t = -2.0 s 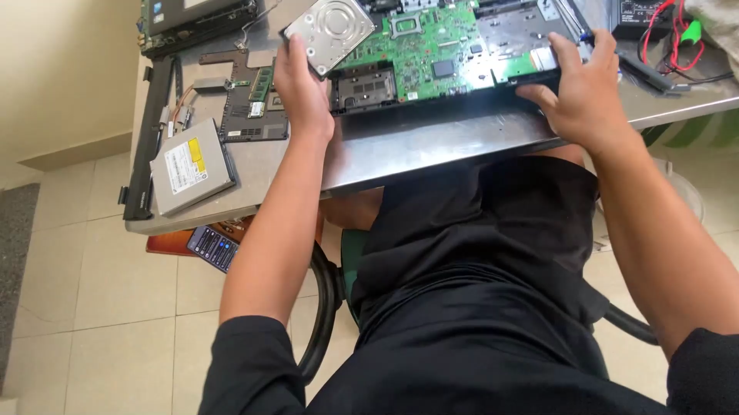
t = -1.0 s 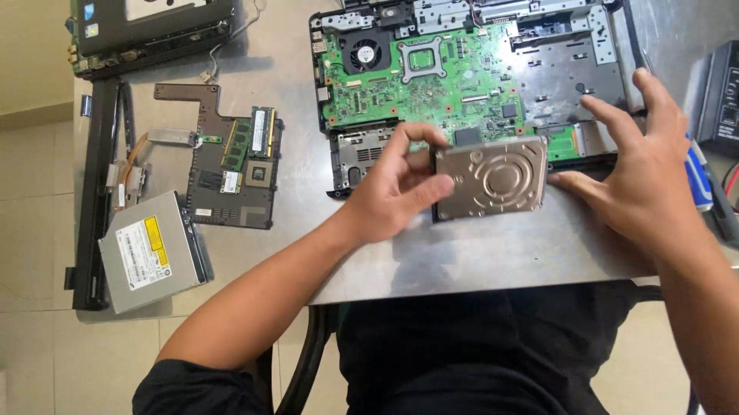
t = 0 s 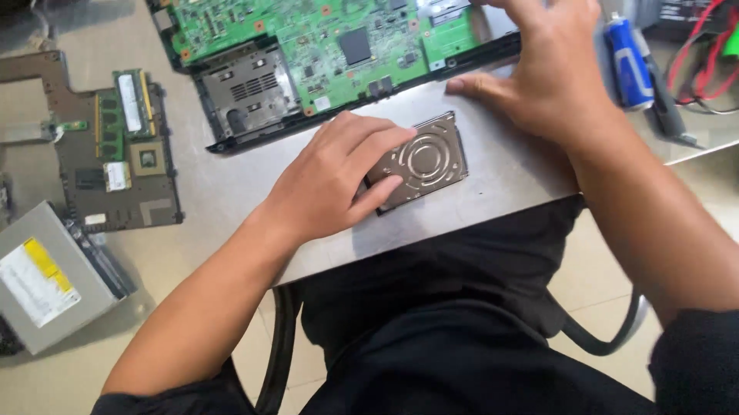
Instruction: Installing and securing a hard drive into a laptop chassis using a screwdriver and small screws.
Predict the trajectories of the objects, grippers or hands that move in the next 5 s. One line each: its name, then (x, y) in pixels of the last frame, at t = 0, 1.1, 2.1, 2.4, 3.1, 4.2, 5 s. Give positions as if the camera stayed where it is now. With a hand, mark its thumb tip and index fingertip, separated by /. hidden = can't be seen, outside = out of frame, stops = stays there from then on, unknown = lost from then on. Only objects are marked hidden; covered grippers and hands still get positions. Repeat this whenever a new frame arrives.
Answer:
silver hard drive: (413, 164) (445, 165) (428, 146) (434, 152) (435, 152) (429, 205) (428, 204)
laptop chassis with green motherboard: (341, 23) outside stops
clear plastic bit case: hidden hidden hidden hidden outside (462, 65) (448, 123)
left hand: (398, 175)/(409, 135) (438, 211)/(456, 151) (434, 186)/(440, 135) (437, 192)/(448, 149) (438, 191)/(448, 147) (414, 186)/(437, 189) (442, 193)/(409, 52)
right hand: (447, 86)/outside outside outside outside outside (466, 117)/(454, 13) (453, 158)/(452, 115)

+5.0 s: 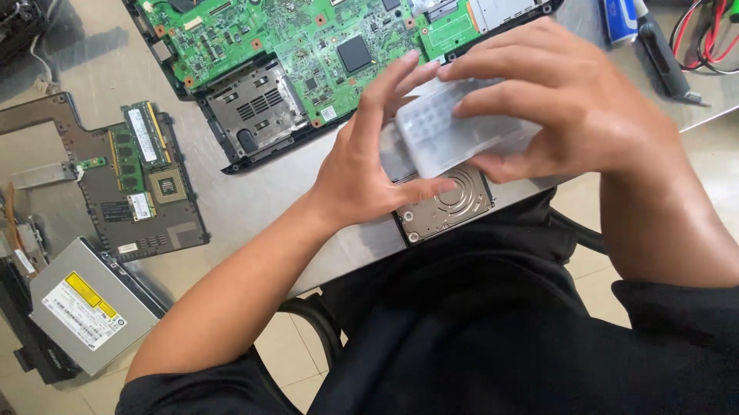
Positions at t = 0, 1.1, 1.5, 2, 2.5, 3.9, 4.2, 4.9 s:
clear plastic bit case: (456, 124) (408, 114) (424, 89) (465, 105) (471, 96) (472, 105) stops
green-handled screwdriver: outside outside outside outside outside outside (411, 16) (374, 166)
small metal screwdriver bit: hidden hidden hidden hidden hidden outside (354, 114) (400, 85)
left hand: (455, 191)/(410, 58) (411, 142)/(394, 67) (420, 135)/(388, 49) (439, 160)/(428, 74) (437, 156)/(425, 66) (405, 119)/(407, 76) (380, 100)/(365, 33) (366, 118)/(394, 155)
right hand: (463, 154)/(458, 113) (400, 136)/(379, 157) (470, 133)/(459, 34) (517, 110)/(499, 61) (516, 35)/(509, 30) outside outside (436, 101)/(428, 76)

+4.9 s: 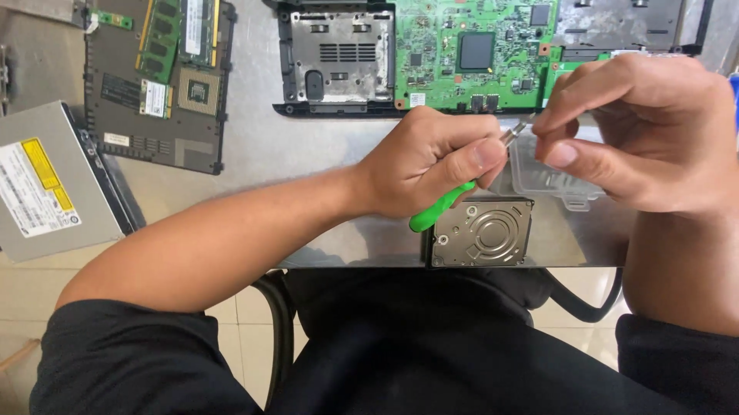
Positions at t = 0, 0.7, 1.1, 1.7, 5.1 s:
green-handled screwdriver: (456, 190) (456, 202) (453, 205) (457, 195) (463, 126)
small metal screwdriver bit: (527, 122) (520, 145) (516, 147) (600, 86) hidden
left hand: (495, 147)/(479, 188) (504, 158)/(479, 195) (502, 160)/(475, 196) (497, 159)/(477, 180) (499, 120)/(503, 124)
right hand: (544, 153)/(546, 123) (528, 138)/(532, 128) (527, 135)/(526, 127) (606, 72)/(600, 90) (518, 148)/(538, 150)

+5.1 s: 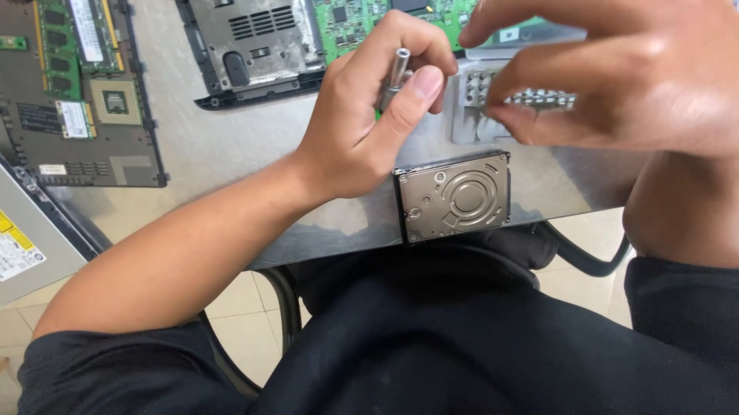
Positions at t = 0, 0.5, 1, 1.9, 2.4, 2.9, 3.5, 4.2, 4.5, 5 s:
green-handled screwdriver: (393, 86) (397, 89) (403, 87) (415, 105) (417, 123) (415, 127) (405, 162) (626, 139) (589, 221) (564, 197)
small metal screwdriver bit: hidden hidden hidden (509, 70) (484, 87) (469, 97) (430, 73) (495, 73) (482, 190) (462, 177)
left hand: (434, 71)/(447, 72) (438, 74)/(450, 70) (442, 77)/(450, 64) (454, 90)/(484, 83) (465, 112)/(492, 99) (461, 114)/(483, 102) (423, 101)/(441, 91) (403, 104)/(432, 99) (438, 158)/(452, 129) unknown
right hand: (481, 96)/(506, 93) (471, 65)/(506, 92) (469, 69)/(508, 95) (514, 55)/(522, 55) (500, 82)/(502, 67) unknown

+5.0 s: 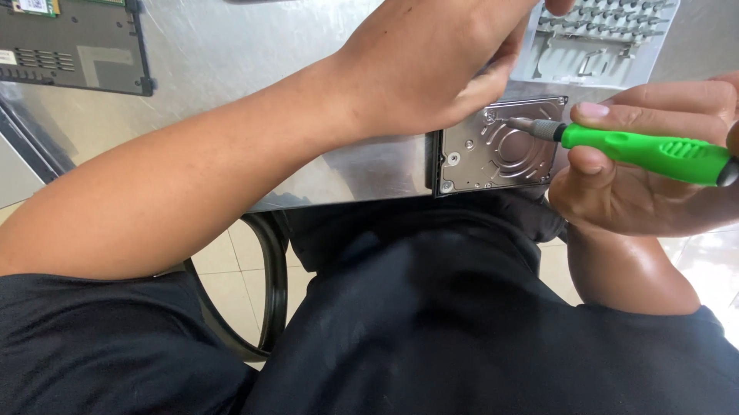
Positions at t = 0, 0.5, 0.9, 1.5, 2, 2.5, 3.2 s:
green-handled screwdriver: (629, 148) (614, 139) (586, 145) (625, 84) (576, 135) (597, 140) (570, 104)
small metal screwdriver bit: (508, 121) (502, 118) (500, 119) (601, 35) (587, 135) (614, 156) (603, 119)
right hand: (588, 128)/(583, 97) (575, 128)/(717, 98) (555, 145)/(669, 136) (649, 101)/(680, 113) (530, 144)/(568, 123) (623, 156)/(665, 126) (649, 123)/(643, 112)

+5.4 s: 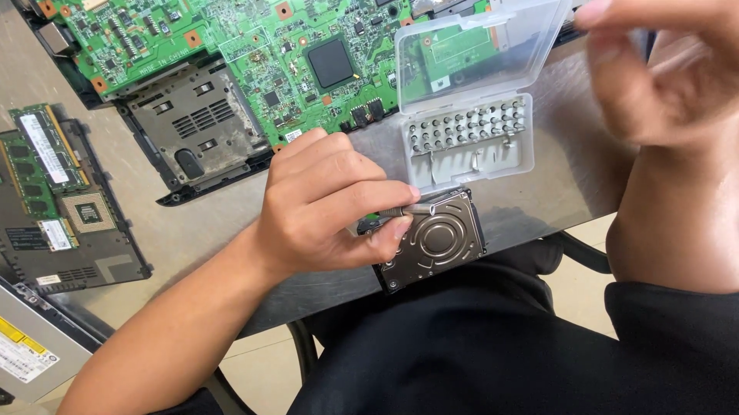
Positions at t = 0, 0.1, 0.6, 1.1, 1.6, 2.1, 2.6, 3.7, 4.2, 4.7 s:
green-handled screwdriver: (379, 219) (379, 216) (377, 219) (368, 214) (367, 218) (368, 222) (351, 250) (484, 268) (468, 274) (457, 260)
small metal screwdriver bit: hidden hidden (482, 125) (496, 117) (456, 202) (445, 199) (396, 194) (402, 246) (397, 246) (393, 248)
left hand: (408, 206)/(409, 197) (407, 204)/(409, 197) (409, 209)/(410, 197) (405, 202)/(409, 192) (410, 202)/(412, 195) (415, 206)/(412, 199) (389, 210)/(385, 193) (398, 179)/(407, 166) (397, 176)/(404, 171) (399, 180)/(406, 165)
right hand: (590, 39)/(582, 30) (542, 71)/(534, 67) (481, 121)/(497, 120) (506, 118)/(516, 106) (497, 221)/(477, 174) (470, 209)/(461, 173) (418, 215)/(436, 220) (464, 266)/(473, 235) (444, 273)/(471, 249) (449, 256)/(465, 236)

